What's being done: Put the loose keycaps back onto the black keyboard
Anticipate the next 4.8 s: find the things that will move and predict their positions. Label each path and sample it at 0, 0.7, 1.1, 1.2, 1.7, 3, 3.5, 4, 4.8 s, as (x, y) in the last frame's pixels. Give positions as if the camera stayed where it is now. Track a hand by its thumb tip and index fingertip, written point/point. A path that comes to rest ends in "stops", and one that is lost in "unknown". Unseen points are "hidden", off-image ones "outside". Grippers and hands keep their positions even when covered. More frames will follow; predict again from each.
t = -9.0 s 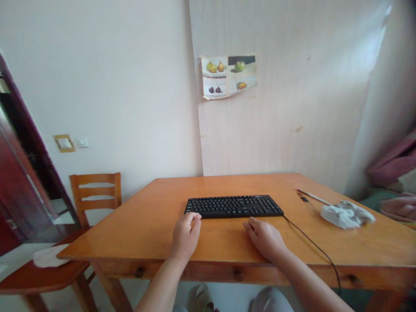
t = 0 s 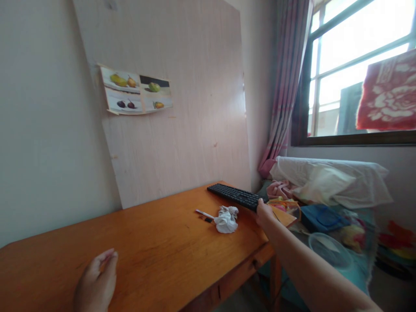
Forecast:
crumpled white tissue: (226, 224) (226, 224) (226, 224) (226, 224) (226, 224) (226, 224) (226, 224) (226, 224) (243, 204)
crumpled grayish wipe: (230, 211) (230, 211) (230, 211) (230, 211) (230, 211) (230, 211) (230, 211) (228, 212) (247, 195)
thin pink brush: (205, 214) (205, 214) (205, 214) (205, 214) (205, 214) (209, 197) (213, 199) (218, 202) (218, 202)
black wire keycap puller: (209, 219) (209, 219) (209, 219) (209, 219) (209, 219) (212, 205) (215, 208) stops
left hand: (115, 252)/(114, 252) (122, 253)/(119, 255) (120, 253)/(118, 256) (121, 252)/(119, 256) (122, 253)/(121, 254) (133, 257)/(131, 256) (134, 257)/(131, 255) (134, 255)/(132, 255) (137, 254)/(136, 251)

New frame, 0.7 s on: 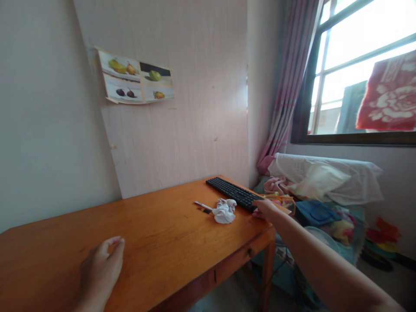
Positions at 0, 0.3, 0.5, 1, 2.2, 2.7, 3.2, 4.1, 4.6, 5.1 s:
crumpled white tissue: (223, 215) (223, 215) (223, 215) (223, 215) (223, 215) (223, 215) (223, 215) (240, 197) (246, 199) (249, 200)
crumpled grayish wipe: (228, 205) (228, 205) (228, 205) (228, 205) (228, 205) (228, 205) (226, 204) (245, 188) (254, 191) (246, 194)
thin pink brush: (203, 206) (203, 206) (203, 206) (203, 206) (207, 190) (211, 193) (216, 196) stops
black wire keycap puller: (207, 211) (207, 211) (207, 211) (207, 211) (211, 197) (213, 201) stops
left hand: (123, 239)/(120, 241) (121, 239)/(119, 242) (122, 239)/(119, 242) (123, 239)/(122, 241) (134, 243)/(132, 242) (135, 243)/(132, 242) (135, 241)/(132, 241) stops
right hand: (254, 199)/(254, 201) (253, 200)/(253, 202) (253, 201)/(254, 203) (223, 200)/(222, 201) (207, 195)/(210, 193) unknown

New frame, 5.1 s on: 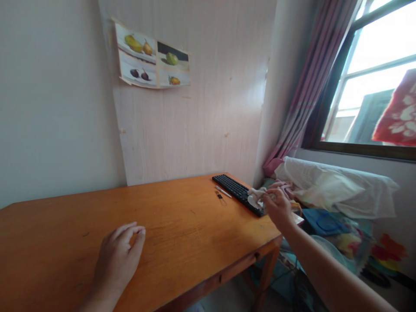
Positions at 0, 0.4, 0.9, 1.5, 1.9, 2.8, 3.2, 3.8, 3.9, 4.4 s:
crumpled grayish wipe: (261, 196) (238, 222) (191, 242) (155, 257) (155, 247) (197, 212) (74, 272) (137, 216) (145, 209) outside
left hand: (144, 232)/(142, 231) (140, 231)/(139, 231) (123, 233)/(126, 230) (23, 284)/(30, 279) outside/(2, 303) (6, 306)/(4, 306) (1, 308)/outside outside outside outside
right hand: (260, 199)/(262, 198) (242, 218)/(238, 214) (193, 248)/(193, 232) (179, 243)/(171, 234) (174, 252)/(172, 238) (204, 210)/(204, 210) (105, 271)/(91, 270) unknown

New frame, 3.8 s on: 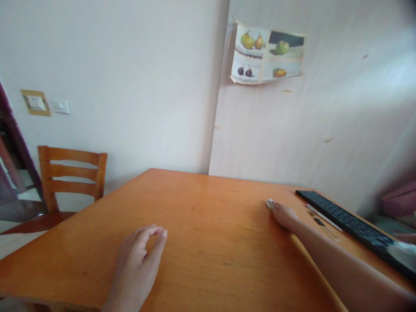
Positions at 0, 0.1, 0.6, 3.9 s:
crumpled grayish wipe: (237, 206) (242, 201) (161, 227) outside
left hand: (164, 236)/(161, 232) (162, 234)/(160, 231) (150, 231)/(154, 235) outside

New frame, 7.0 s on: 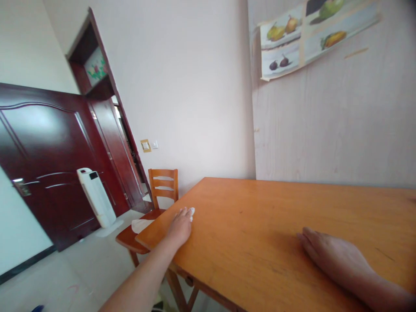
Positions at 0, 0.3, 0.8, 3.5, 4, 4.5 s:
crumpled grayish wipe: (192, 212) (186, 205) (233, 206) hidden (229, 178) (301, 199)
left hand: (189, 220)/(192, 211) (189, 209)/(191, 202) (230, 212)/(235, 204) unknown

